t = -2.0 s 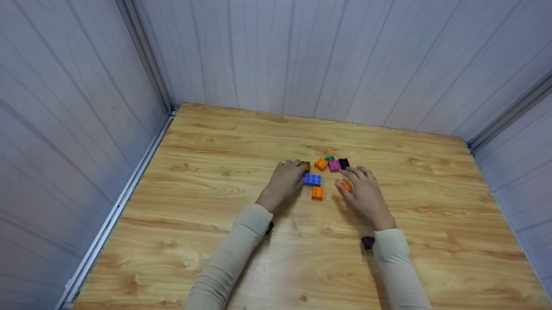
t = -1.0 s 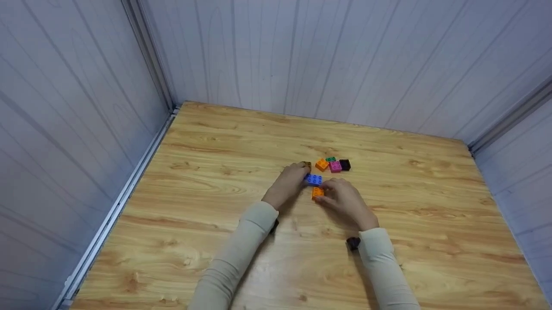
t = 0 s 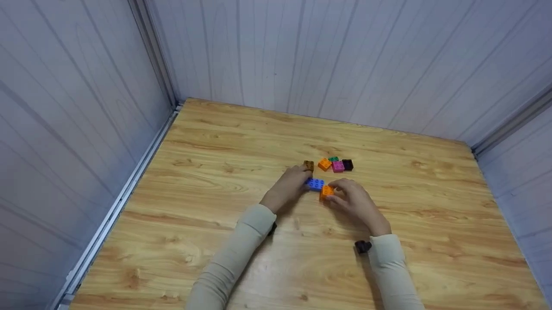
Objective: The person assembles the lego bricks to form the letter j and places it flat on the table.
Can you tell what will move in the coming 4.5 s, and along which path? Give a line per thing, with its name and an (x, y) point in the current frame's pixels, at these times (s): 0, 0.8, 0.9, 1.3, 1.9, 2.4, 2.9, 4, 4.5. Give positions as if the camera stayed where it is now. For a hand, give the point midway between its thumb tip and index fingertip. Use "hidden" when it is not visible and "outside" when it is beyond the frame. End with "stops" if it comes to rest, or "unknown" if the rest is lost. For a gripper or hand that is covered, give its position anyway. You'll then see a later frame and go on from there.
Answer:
left hand: (309, 182) (313, 186) (313, 187) (313, 187) (313, 187) (312, 188) (311, 173) (308, 168) (308, 168)

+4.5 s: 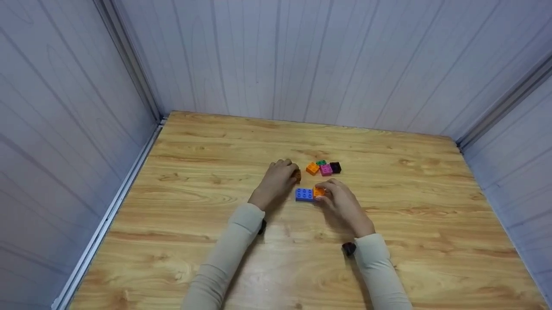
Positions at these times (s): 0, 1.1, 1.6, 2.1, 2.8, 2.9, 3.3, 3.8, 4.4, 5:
brown lego brick: (297, 175) (296, 186) (298, 191) (297, 191) (298, 191) (298, 191) (296, 191) hidden hidden hidden
left hand: (295, 174) (297, 186) (298, 189) (298, 190) (297, 191) (297, 191) (297, 189) (308, 191) stops
right hand: (313, 191) (313, 190) (313, 190) (314, 190) (313, 190) (313, 190) (314, 190) (321, 190) (332, 186) (333, 187)

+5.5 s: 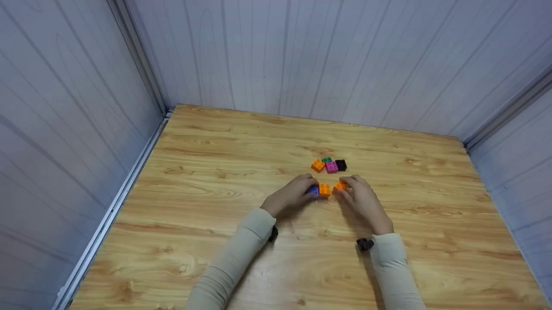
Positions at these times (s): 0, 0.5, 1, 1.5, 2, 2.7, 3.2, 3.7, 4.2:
orange square lego brick: (341, 186) (337, 183) (330, 183) (326, 185) stops
right hand: (336, 183) (334, 180) (327, 182) (323, 183) (322, 183) (321, 184) (322, 184) (328, 176) (335, 168)

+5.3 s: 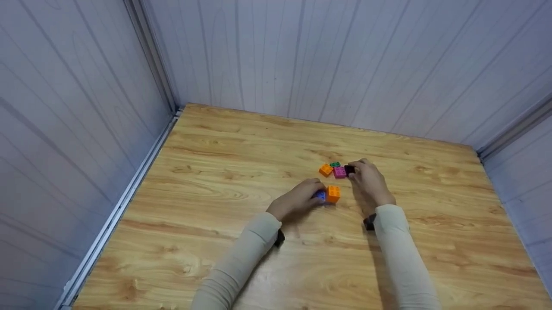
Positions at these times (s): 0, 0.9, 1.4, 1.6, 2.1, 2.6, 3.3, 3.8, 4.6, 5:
black lego brick: (349, 170) (349, 175) (346, 179) (345, 180) (338, 185) (336, 187) stops
right hand: (346, 168) (347, 172) (344, 177) (342, 178) (335, 183) (333, 185) (332, 185) (332, 186) (333, 186) (338, 180)

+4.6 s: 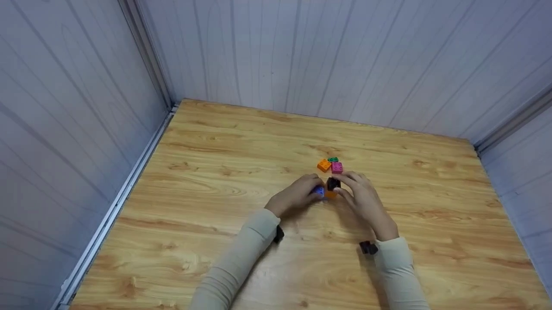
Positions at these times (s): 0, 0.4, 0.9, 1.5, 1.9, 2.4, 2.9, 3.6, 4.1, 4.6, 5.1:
pink lego brick: (337, 167) (337, 167) (337, 167) (337, 167) (336, 167) (336, 167) (337, 169) (341, 171) (343, 171) (338, 177) (336, 179)
right hand: (330, 181) (336, 176) (337, 171) (336, 165) (334, 165) (334, 166) (336, 166) (340, 169) (340, 170) (335, 175) (333, 177)

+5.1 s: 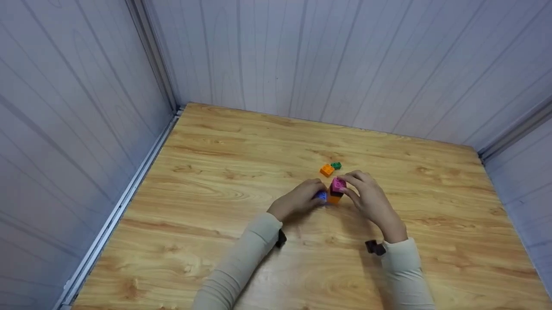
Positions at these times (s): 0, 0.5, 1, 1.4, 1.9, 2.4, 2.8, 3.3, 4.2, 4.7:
right hand: (337, 182) (337, 183) (337, 184) (336, 184) (337, 184) (340, 182) (344, 177) (340, 173) (326, 166) (326, 167)

